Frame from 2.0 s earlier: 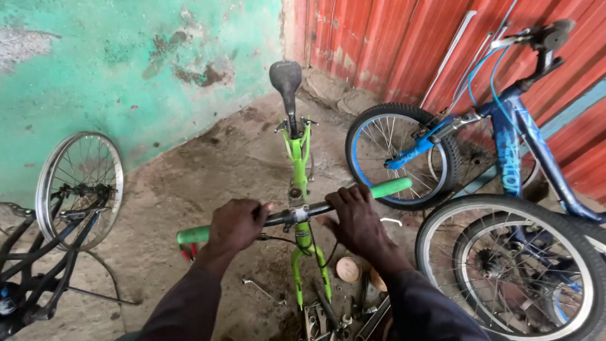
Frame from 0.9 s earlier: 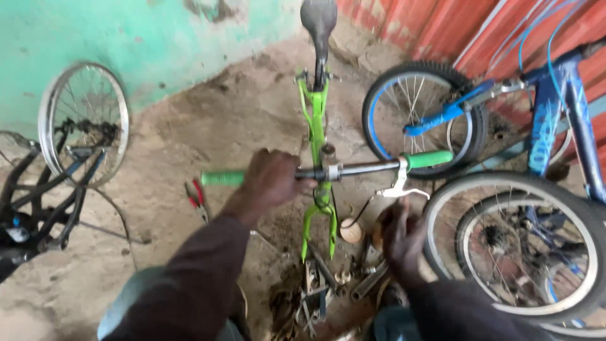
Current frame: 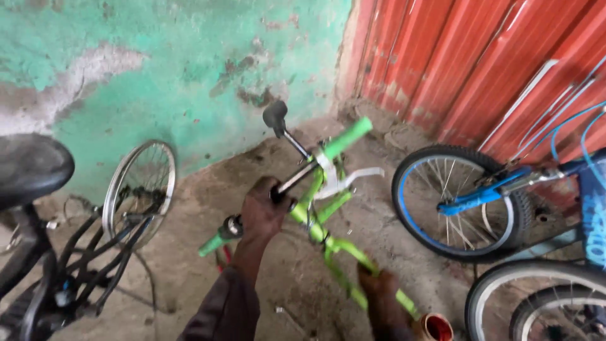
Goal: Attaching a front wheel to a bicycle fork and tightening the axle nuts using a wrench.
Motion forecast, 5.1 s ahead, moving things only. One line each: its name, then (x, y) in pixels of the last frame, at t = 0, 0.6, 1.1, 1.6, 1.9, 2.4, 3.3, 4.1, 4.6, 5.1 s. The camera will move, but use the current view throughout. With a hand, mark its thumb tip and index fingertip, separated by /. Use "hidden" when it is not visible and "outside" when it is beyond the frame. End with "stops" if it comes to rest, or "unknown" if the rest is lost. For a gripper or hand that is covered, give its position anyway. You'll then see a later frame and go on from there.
lime green bicycle frame: (320, 194) (330, 185) (338, 158) (365, 174) (367, 166) (362, 186) (347, 221) (351, 228) (345, 207) (342, 185)
left hand: (285, 198)/(280, 189) (286, 232)/(281, 241) (289, 223)/(295, 222) (343, 274)/(350, 269) (324, 247)/(329, 251) (338, 310)/(325, 285) (327, 335)/(319, 327) (334, 318)/(330, 318) unknown
right hand: (374, 265)/(372, 262) (411, 137)/(401, 140) (348, 57)/(350, 54) (353, 102)/(352, 95) (376, 110)/(378, 102) (331, 219)/(331, 216) (297, 318)/(293, 297) (399, 247)/(387, 256) (340, 206)/(341, 207) (333, 178)/(338, 184)

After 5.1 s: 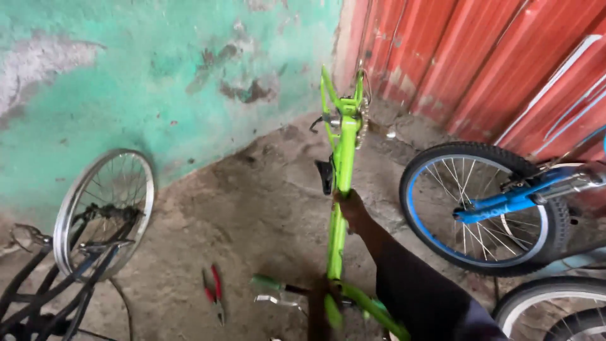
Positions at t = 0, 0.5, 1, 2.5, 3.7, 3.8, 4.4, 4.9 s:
lime green bicycle frame: (341, 199) (327, 188) (335, 201) (321, 195) stops
front wheel with black tyre and black hub: (580, 328) (580, 328) (580, 328) outside outside outside outside (470, 307)
rear wheel with black tyre and rusty sprockets: (554, 314) (554, 314) (554, 314) (554, 314) outside outside outside outside
right hand: (330, 196)/(337, 202) (399, 244)/(368, 251) (364, 321)/(376, 283) outside outside outside outside (499, 282)/(532, 278)

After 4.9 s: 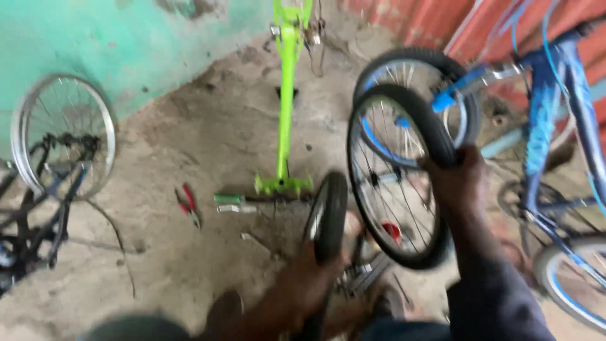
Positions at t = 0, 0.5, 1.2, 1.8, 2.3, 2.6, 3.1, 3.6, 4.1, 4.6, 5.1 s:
front wheel with black tyre and black hub: (400, 177) (380, 194) (381, 204) (378, 203) (394, 164) (388, 208) (371, 225) (313, 205) (198, 168) outside (325, 116)
rear wheel with black tyre and rusty sprockets: (322, 256) (269, 284) (118, 262) (54, 275) outside stops
thin metal axle skewer with lever: hidden hidden hidden hidden (326, 153) hidden hidden hidden hidden hidden (344, 107)
left hand: (343, 254)/(343, 261) (293, 270)/(289, 273) (106, 241)/(101, 241) (10, 232)/outside (284, 255)/(289, 238) (308, 208)/(309, 169) (338, 230)/(337, 198) (338, 176)/(338, 150) (227, 97)/(238, 99) (228, 122)/(230, 110) (318, 184)/(308, 160)
right hand: (426, 161)/(452, 157) (419, 167)/(438, 171) (418, 176)/(440, 181) (423, 177)/(443, 180) (417, 162)/(450, 170) (402, 173)/(431, 176) (384, 218)/(393, 197) (371, 241)/(407, 198) (420, 165)/(390, 161) outside (309, 254)/(386, 229)

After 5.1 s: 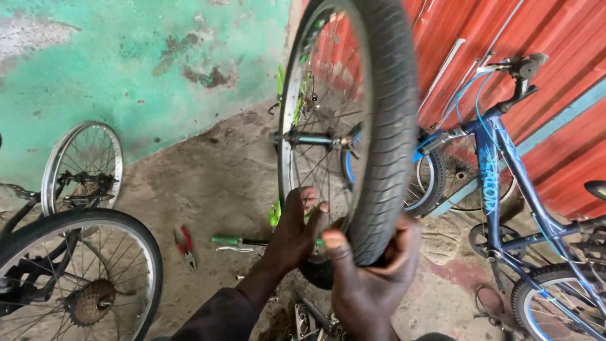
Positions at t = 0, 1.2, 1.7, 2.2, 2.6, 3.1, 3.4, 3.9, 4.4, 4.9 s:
front wheel with black tyre and black hub: (346, 140) (302, 207) (301, 205) (306, 205) (303, 211) (309, 212) (307, 214) stops
thin metal axle skewer with lever: (348, 143) hidden hidden hidden hidden hidden hidden hidden (333, 206) (331, 207)
left hand: (323, 208)/(314, 192) (307, 262)/(305, 264) (308, 260)/(305, 261) (249, 219)/(241, 227) (265, 205)/(268, 222) (276, 220)/(273, 218) (271, 205)/(272, 223) (266, 203)/(270, 226) (269, 205)/(271, 228) (260, 200)/(265, 219)
right hand: (328, 234)/(377, 220) (293, 272)/(329, 258) (286, 272)/(321, 253) (286, 275)/(319, 249) (335, 209)/(337, 220) (331, 209)/(330, 214) (325, 209)/(322, 212) (332, 214)/(329, 223) (337, 198)/(336, 198) (326, 218)/(327, 207)

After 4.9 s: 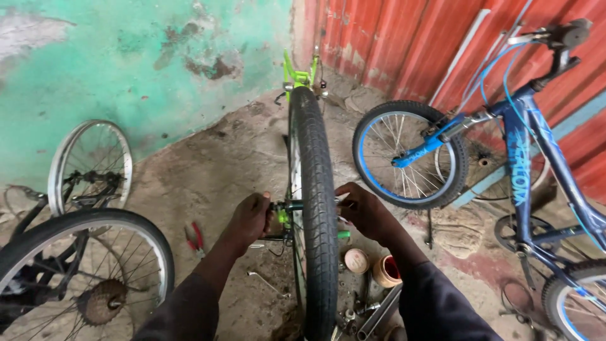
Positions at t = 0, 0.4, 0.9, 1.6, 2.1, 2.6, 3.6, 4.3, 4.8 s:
left hand: (266, 193)/(272, 212) (272, 196)/(275, 209) (276, 201)/(277, 221) (299, 210)/(274, 200) (297, 208)/(274, 206) (296, 209)/(271, 207) (298, 209)/(273, 207) (297, 207)/(275, 206) (297, 213)/(267, 200)
right hand: (336, 210)/(336, 199) (333, 208)/(328, 202) (335, 212)/(335, 202) (346, 217)/(349, 215) (360, 168)/(349, 170) (360, 166)/(346, 181) (330, 204)/(327, 199) (337, 196)/(332, 197) (351, 169)/(344, 186)

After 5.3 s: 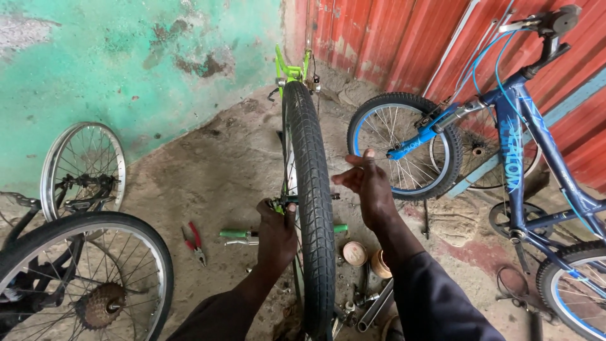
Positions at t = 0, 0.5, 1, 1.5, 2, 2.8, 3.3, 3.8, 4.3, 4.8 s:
right hand: (367, 153)/(344, 161) (334, 197)/(320, 193) (335, 200)/(322, 195) (335, 202)/(332, 198) (330, 201)/(328, 199) (331, 199)/(324, 199) (332, 197)/(331, 197) (351, 199)/(347, 198) (346, 202)/(341, 205) (350, 206)/(346, 205)

